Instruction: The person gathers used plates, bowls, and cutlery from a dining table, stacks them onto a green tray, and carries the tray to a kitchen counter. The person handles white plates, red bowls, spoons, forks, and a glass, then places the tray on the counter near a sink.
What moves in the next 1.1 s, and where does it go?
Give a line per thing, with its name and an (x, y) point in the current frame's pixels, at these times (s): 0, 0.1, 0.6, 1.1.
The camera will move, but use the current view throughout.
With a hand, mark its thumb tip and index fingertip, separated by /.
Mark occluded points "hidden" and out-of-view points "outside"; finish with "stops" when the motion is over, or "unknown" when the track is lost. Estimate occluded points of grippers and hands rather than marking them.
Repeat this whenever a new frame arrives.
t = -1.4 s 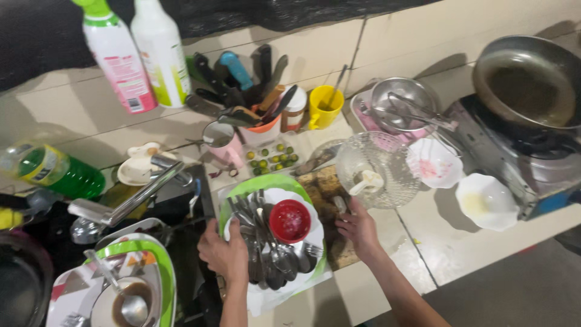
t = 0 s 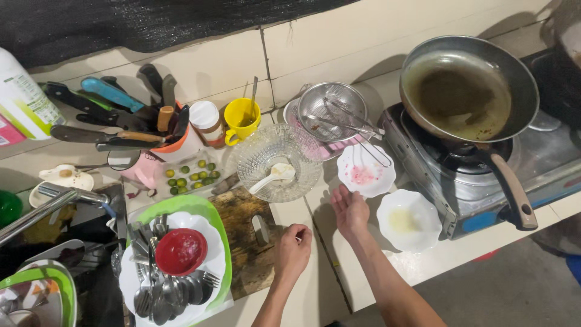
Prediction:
left hand: (308, 230)/(307, 230) (309, 231)/(307, 230) (296, 245)/(294, 244) (174, 301)/(173, 296)
right hand: (358, 193)/(348, 189) (362, 190)/(353, 186) (330, 218)/(327, 211) (240, 243)/(235, 235)

